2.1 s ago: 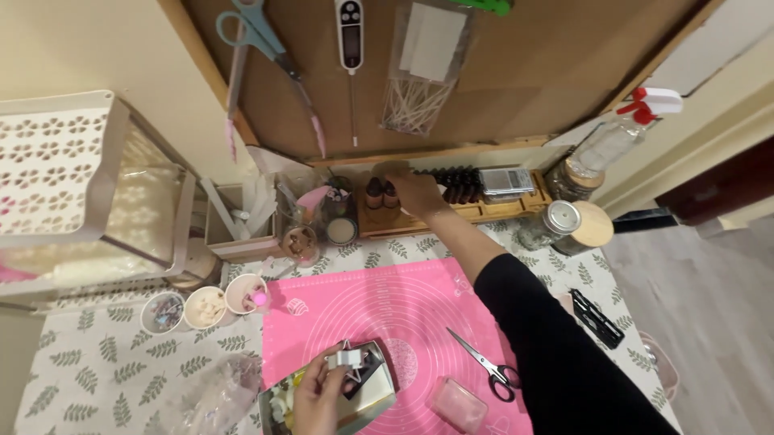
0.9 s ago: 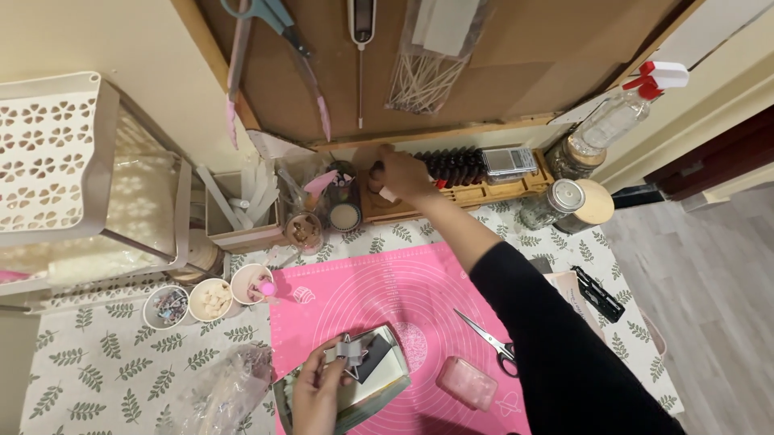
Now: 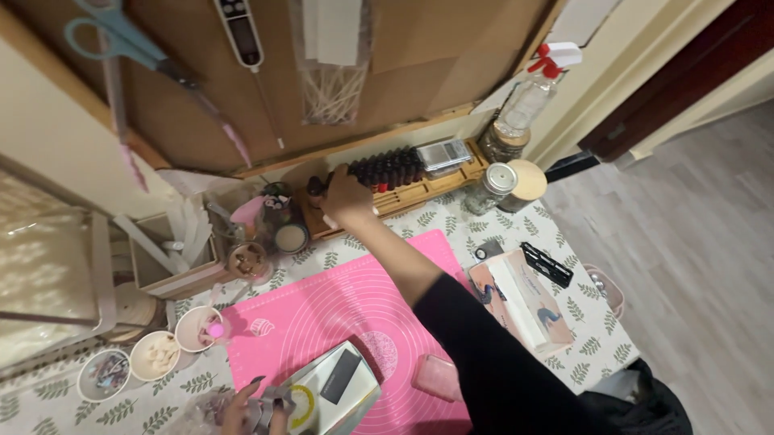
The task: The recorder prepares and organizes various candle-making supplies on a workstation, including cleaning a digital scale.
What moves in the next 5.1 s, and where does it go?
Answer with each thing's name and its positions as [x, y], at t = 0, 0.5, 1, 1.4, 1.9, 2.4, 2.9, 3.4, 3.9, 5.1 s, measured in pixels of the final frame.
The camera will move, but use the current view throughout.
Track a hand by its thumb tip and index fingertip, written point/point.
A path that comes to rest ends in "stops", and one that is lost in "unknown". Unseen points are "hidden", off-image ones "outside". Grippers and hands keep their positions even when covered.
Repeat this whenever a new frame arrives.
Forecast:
metal star-shaped cutters: [266, 408] [360, 333] [411, 300] [411, 291] [415, 299] stops
small silver digital scale: [443, 155] [443, 155] [443, 155] [443, 155] [443, 155] [443, 155] [443, 155] [443, 155] [436, 155] [464, 142]
crumpled white tissue: [331, 221] [416, 192] [480, 169] [475, 167] [459, 209] [437, 267] [432, 213] [385, 242] [406, 295] [395, 333]
left hand: [277, 400]/[259, 384] [379, 334]/[366, 313] [421, 298]/[421, 282] [432, 287]/[406, 260] [424, 244]/[430, 246] [415, 247]/[419, 245] [417, 284]/[410, 276] [391, 259]/[390, 245] [397, 283]/[407, 280] [387, 318]/[393, 315]
right hand: [312, 198]/[344, 177] [465, 191]/[458, 176] [481, 152]/[480, 151] [472, 143]/[475, 139] [442, 246]/[442, 243] [437, 242]/[433, 237] [441, 203]/[438, 193] [395, 235]/[388, 229] [451, 174]/[439, 138] [461, 154]/[472, 134]

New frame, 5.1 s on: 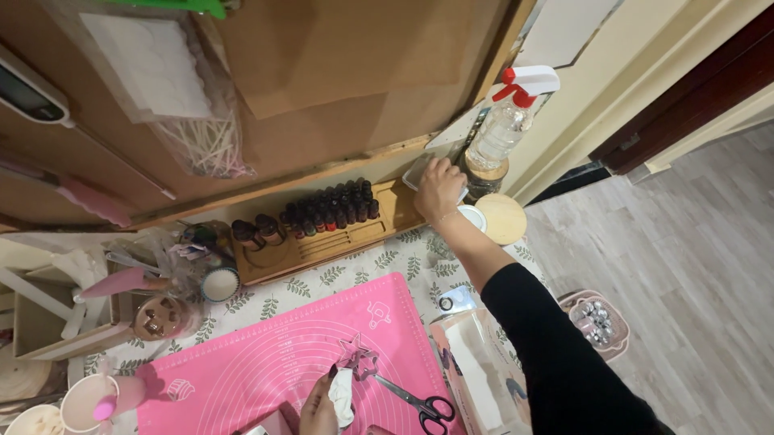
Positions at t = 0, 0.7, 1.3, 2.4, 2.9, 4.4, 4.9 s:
small silver digital scale: [426, 176] [431, 172] [432, 171] [446, 191] stops
amber bottle with black cap: [247, 234] [247, 234] [247, 234] [286, 239] [409, 190] stops
amber bottle with black cap: [270, 230] [270, 230] [270, 230] [305, 254] [420, 205] stops
crumpled white tissue: [341, 395] [360, 401] [346, 418] [308, 431] [356, 434] outside outside
left hand: [334, 377]/[342, 371] [350, 381]/[359, 376] [337, 397]/[344, 391] [296, 412]/[308, 402] [348, 413]/[353, 408] outside outside
right hand: [427, 186]/[439, 164] [421, 190]/[444, 156] [417, 180]/[443, 154] [298, 256]/[290, 239] [419, 182]/[421, 173] [313, 369]/[315, 336] outside

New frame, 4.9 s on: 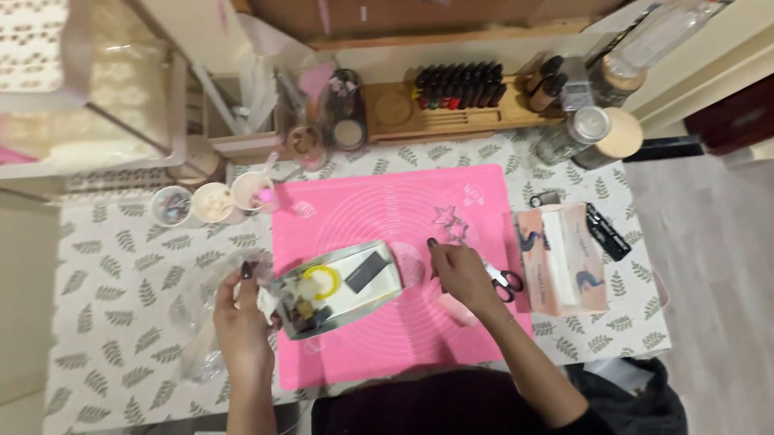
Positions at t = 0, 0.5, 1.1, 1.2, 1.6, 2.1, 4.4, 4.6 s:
metal star-shaped cutters: [451, 224] [451, 224] [451, 224] [451, 224] [451, 224] [450, 224] [516, 91] [516, 88]
crumpled white tissue: [266, 302] [231, 345] [207, 358] [204, 347] [198, 370] [244, 327] hidden hidden
left hand: [250, 277]/[254, 273] [217, 308]/[224, 299] [201, 303]/[217, 326] [196, 302]/[213, 308] [178, 311]/[210, 326] [231, 272]/[248, 280] [359, 274]/[358, 271] [365, 274]/[364, 270]
right hand: [431, 245]/[432, 269] [329, 286]/[331, 269] [336, 294]/[339, 288] [317, 307]/[321, 300] [268, 310]/[273, 309] [450, 236]/[468, 224] [510, 122]/[522, 101] [512, 108]/[517, 100]

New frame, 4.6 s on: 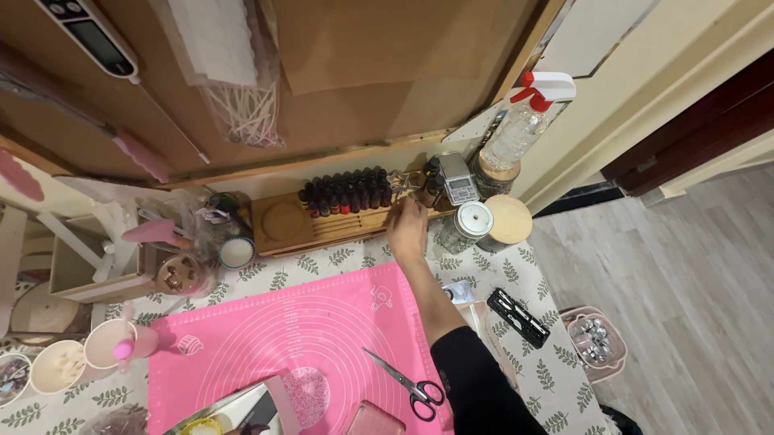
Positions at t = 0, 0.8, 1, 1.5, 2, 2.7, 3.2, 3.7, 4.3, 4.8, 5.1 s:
glass jar of brown pieces: [180, 273] [180, 273] [180, 273] [180, 273] [182, 274] [199, 324] stops
left hand: [269, 412]/[271, 403] [266, 426]/[262, 422] outside/[259, 434] outside outside outside outside outside outside outside outside
right hand: [396, 211]/[399, 203] [402, 200]/[410, 192] [403, 207]/[410, 189] [316, 401]/[313, 389] [161, 310]/[182, 261] [174, 364]/[194, 307] [239, 312]/[246, 269] [211, 232]/[221, 199] [202, 246]/[222, 212] [202, 235]/[231, 200] [204, 229]/[222, 191]

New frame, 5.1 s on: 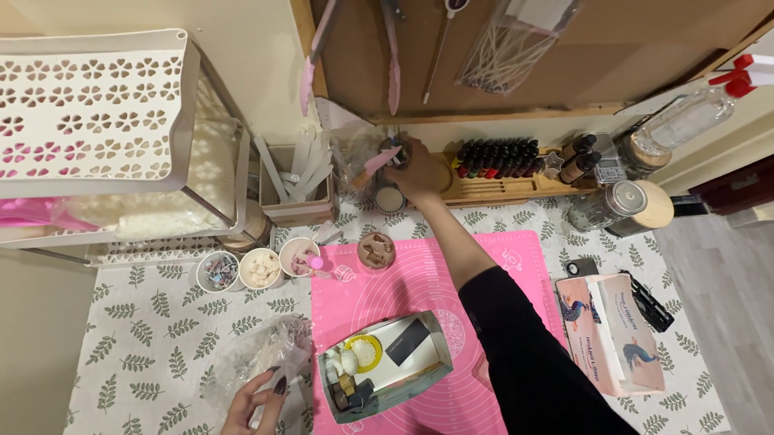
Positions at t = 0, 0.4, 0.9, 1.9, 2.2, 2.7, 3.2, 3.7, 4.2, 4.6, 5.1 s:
crumpled white tissue: hidden hidden hidden outside outside outside outside [256, 417] [259, 396] hidden hidden
glass jar of brown pieces: [376, 251] [376, 251] [376, 251] [376, 251] [376, 251] [376, 251] [376, 247] [437, 164] [439, 159] stops
left hand: [280, 395]/[267, 376] [283, 399]/[270, 379] [278, 392]/[267, 372] [224, 415]/[220, 392] [229, 397]/[227, 375] [231, 401]/[229, 379] [253, 383]/[246, 361] [269, 386]/[259, 369] [277, 377]/[266, 360] [244, 326]/[173, 299] [237, 290]/[197, 254]
right hand: [386, 170]/[406, 138] [385, 175]/[404, 144] [354, 196]/[374, 180] [376, 270]/[373, 278] [309, 346]/[312, 342] [363, 299]/[386, 261] [367, 274]/[382, 231] [426, 171]/[444, 150] [425, 182]/[444, 147] [346, 288]/[348, 232] [304, 277]/[307, 242]

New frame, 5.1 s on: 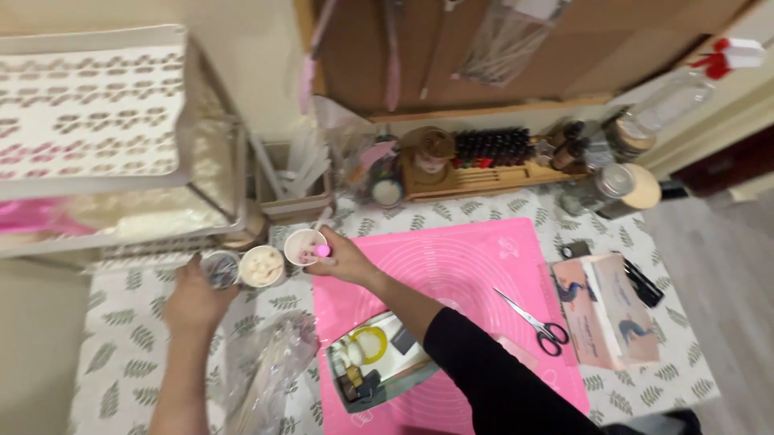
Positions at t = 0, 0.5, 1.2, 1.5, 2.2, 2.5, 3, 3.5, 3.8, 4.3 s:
paper cup of blue-gray pieces: [219, 269] [298, 285] [439, 202] [450, 198] stops
paper cup of cream wax pieces: [261, 266] [261, 266] [261, 266] [261, 266] [308, 254] [395, 216] [430, 202] [438, 198] stops
paper cup with pink pieces and dropper: [305, 248] [479, 200] [479, 196] [478, 194] [477, 196] [475, 195] [494, 192] [503, 191] stops
left hand: [239, 289]/[196, 254] [327, 310]/[280, 265] [456, 217]/[432, 182] [421, 234]/[382, 215] [335, 261]/[293, 246] [414, 233]/[381, 206] [447, 217]/[415, 191] [451, 213]/[421, 187] [450, 233]/[420, 199] [396, 299]/[376, 275]
right hand: [307, 271]/[306, 237] [469, 220]/[481, 192] [471, 213]/[483, 190] [477, 218]/[493, 193] [501, 247]/[515, 226] [479, 227]/[498, 197] [486, 209]/[499, 189] [494, 208]/[509, 188] [513, 243]/[523, 232] [540, 325]/[541, 316]

